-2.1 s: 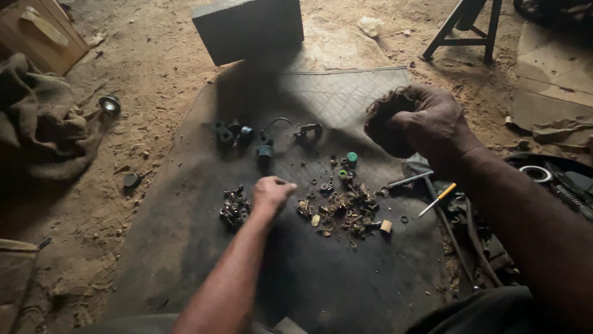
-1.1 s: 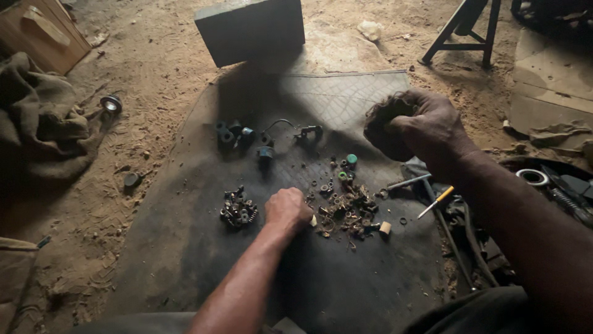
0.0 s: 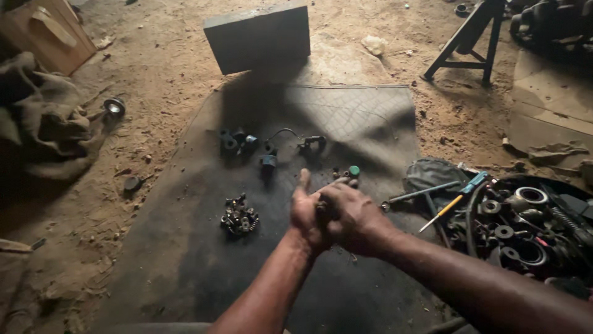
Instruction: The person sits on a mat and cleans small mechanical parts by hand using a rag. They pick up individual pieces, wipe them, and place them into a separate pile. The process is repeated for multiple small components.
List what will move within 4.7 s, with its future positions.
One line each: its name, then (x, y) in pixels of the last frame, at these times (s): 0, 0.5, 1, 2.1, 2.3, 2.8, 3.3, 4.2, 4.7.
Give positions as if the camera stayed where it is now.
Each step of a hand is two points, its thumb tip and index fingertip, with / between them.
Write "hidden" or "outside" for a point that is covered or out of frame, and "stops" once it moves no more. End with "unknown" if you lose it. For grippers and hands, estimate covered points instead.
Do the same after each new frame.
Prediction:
dark greasy rag: (328, 210) (364, 171) (349, 189) (390, 145) (391, 141) (411, 135) (394, 148) (398, 145) (359, 160)
small metal bolt: (322, 198) (336, 200) hidden hidden hidden hidden hidden hidden hidden
left hand: (303, 169)/(351, 175) (300, 169)/(347, 174) (304, 173)/(358, 173) (238, 158)/(248, 187) (228, 150)/(236, 176) (302, 211)/(297, 203) (299, 216)/(296, 213) (317, 214)/(313, 210) (342, 193)/(348, 189)
right hand: (328, 221)/(320, 199) (355, 171)/(351, 164) (351, 183)/(353, 175) (388, 143)/(378, 135) (395, 141)/(383, 130) (408, 131)/(403, 116) (394, 146)/(383, 137) (395, 144)/(386, 137) (358, 178)/(346, 161)

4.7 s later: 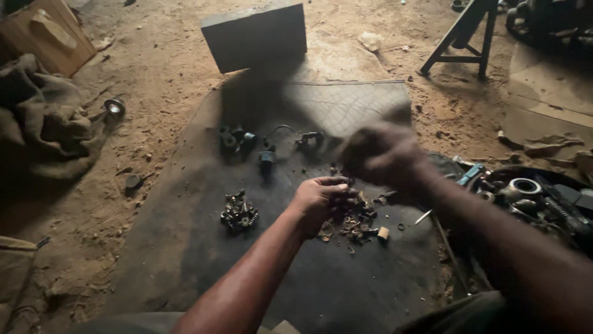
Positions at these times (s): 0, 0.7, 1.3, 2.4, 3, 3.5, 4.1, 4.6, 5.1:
dark greasy rag: (359, 152) (353, 178) (379, 157) (341, 185) (353, 150) (378, 142) (370, 147) (372, 141) (377, 139)
small metal screw: (345, 188) (340, 188) (337, 187) hidden (310, 181) hidden hidden hidden hidden
left hand: (343, 185)/(348, 182) (348, 193)/(330, 147) (336, 184)/(342, 177) (302, 163)/(349, 168) (295, 163)/(340, 163) (263, 169)/(270, 166) (290, 206)/(291, 195) (253, 189)/(252, 186) (300, 201)/(291, 196)
right hand: (358, 169)/(346, 153) (355, 182)/(350, 173) (375, 164)/(374, 155) (344, 192)/(342, 173) (352, 156)/(346, 143) (377, 145)/(374, 132) (369, 150)/(369, 138) (372, 144)/(369, 133) (374, 147)/(374, 129)

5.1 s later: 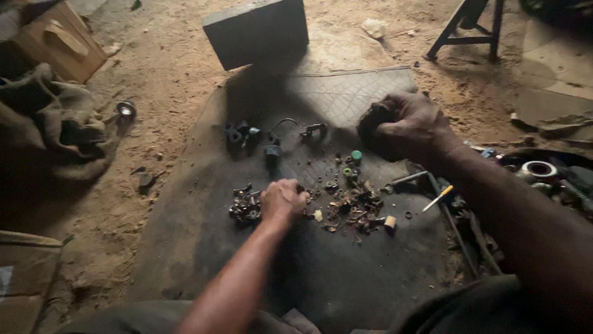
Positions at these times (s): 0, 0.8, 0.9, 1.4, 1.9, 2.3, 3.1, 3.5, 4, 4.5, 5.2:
dark greasy rag: (376, 127) (371, 134) (369, 131) (368, 134) (376, 132) (373, 126) (329, 175) (327, 184) (319, 197) (336, 154) (332, 169)
left hand: (304, 193)/(295, 189) (286, 176)/(284, 176) (294, 185)/(288, 180) (298, 177)/(296, 179) (326, 181)/(324, 176) (320, 171)/(321, 172) (287, 165)/(330, 163) (286, 167)/(330, 162) (291, 169)/(328, 163) (283, 169)/(321, 163) (280, 166)/(322, 156)
right hand: (373, 135)/(373, 117) (363, 141)/(366, 127) (365, 140)/(367, 125) (364, 143)/(367, 127) (360, 129)/(370, 128) (368, 134)/(369, 120) (330, 182)/(330, 173) (340, 180)/(330, 158) (324, 198)/(323, 187) (339, 155)/(331, 146) (332, 172)/(329, 161)

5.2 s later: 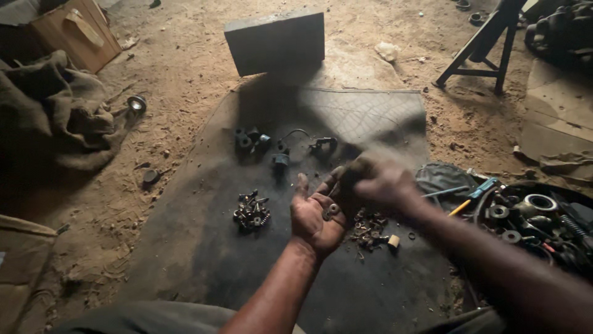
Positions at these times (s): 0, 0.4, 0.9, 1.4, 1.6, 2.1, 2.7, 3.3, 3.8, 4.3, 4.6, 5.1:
dark greasy rag: (350, 182) (337, 177) (349, 173) (383, 170) (357, 198) (355, 205) (355, 196) (360, 195) (360, 195) (377, 186) (396, 163) (410, 158)
left hand: (298, 174)/(341, 168) (295, 170)/(344, 167) (295, 168)/(348, 159) (284, 170)/(334, 162) (281, 168)/(335, 159) (281, 169)/(337, 158) (276, 167)/(331, 156) (276, 168)/(328, 157) (278, 167)/(333, 157) (320, 183)/(342, 193) (276, 168)/(272, 186) (256, 160)/(260, 186)
right hand: (350, 185)/(348, 174) (328, 189)/(331, 179) (343, 180)/(347, 170) (373, 167)/(371, 170) (337, 214)/(329, 195) (338, 206)/(337, 192) (336, 195)/(334, 186) (340, 196)/(335, 190) (341, 201)/(336, 191) (355, 181)/(360, 185) (376, 160)/(384, 160) (389, 158)/(398, 157)

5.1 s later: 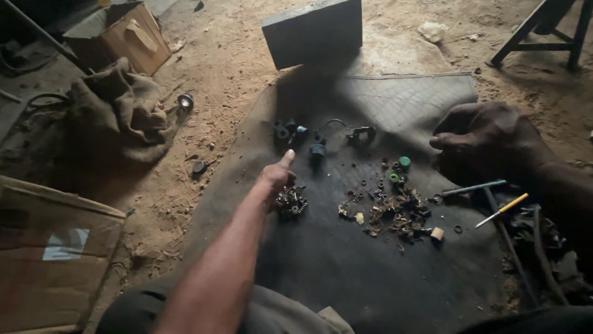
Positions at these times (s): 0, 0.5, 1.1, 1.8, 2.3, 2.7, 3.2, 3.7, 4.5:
dark greasy rag: (456, 146) (545, 102) (539, 93) (528, 96) (501, 105) (483, 120) (471, 143) (417, 169) (433, 164)
left hand: (291, 151)/(296, 177) (312, 160)/(306, 161) (432, 225)/(432, 217) (430, 219)/(423, 210) (401, 197)/(394, 190) (403, 213)/(403, 206) (390, 191)/(385, 191) (394, 176)/(381, 153) (380, 186)/(382, 181)
right hand: (432, 147)/(442, 145) (589, 84)/(575, 76) (563, 113)/(563, 70) (553, 67)/(556, 49) (523, 77)/(519, 63) (497, 97)/(494, 82) (472, 124)/(470, 114) (413, 178)/(408, 168) (425, 150)/(423, 147)

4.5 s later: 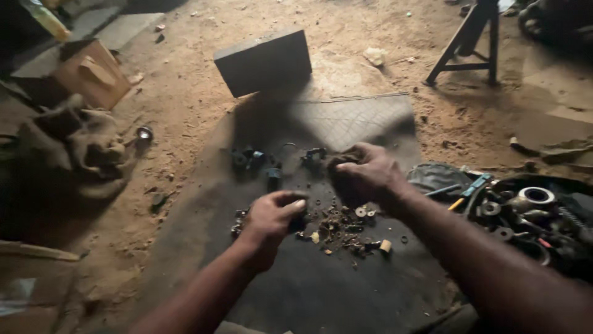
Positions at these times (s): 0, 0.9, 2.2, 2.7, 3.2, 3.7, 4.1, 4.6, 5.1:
dark greasy rag: (347, 178) (296, 218) (421, 115) (409, 116) (404, 121) (375, 151) (319, 194) (321, 205) (313, 200)
small dark metal fastener: (300, 200) (286, 192) hidden hidden hidden hidden hidden hidden hidden
flat metal washer: (360, 212) (360, 212) (360, 212) (352, 207) (343, 202) (333, 196) (299, 199) (297, 199) (292, 199)
left hand: (304, 202)/(308, 197) (282, 190)/(289, 187) (326, 202)/(325, 196) (352, 212)/(348, 210) (360, 214)/(357, 219) (332, 196)/(331, 201) (299, 198)/(301, 200) (295, 192)/(298, 191) (302, 197)/(306, 193)
right hand: (337, 167)/(338, 164) (287, 212)/(282, 209) (424, 117)/(416, 97) (409, 112)/(404, 102) (396, 113)/(395, 107) (375, 153)/(373, 145) (314, 200)/(312, 192) (309, 216)/(313, 201) (315, 207)/(316, 196)

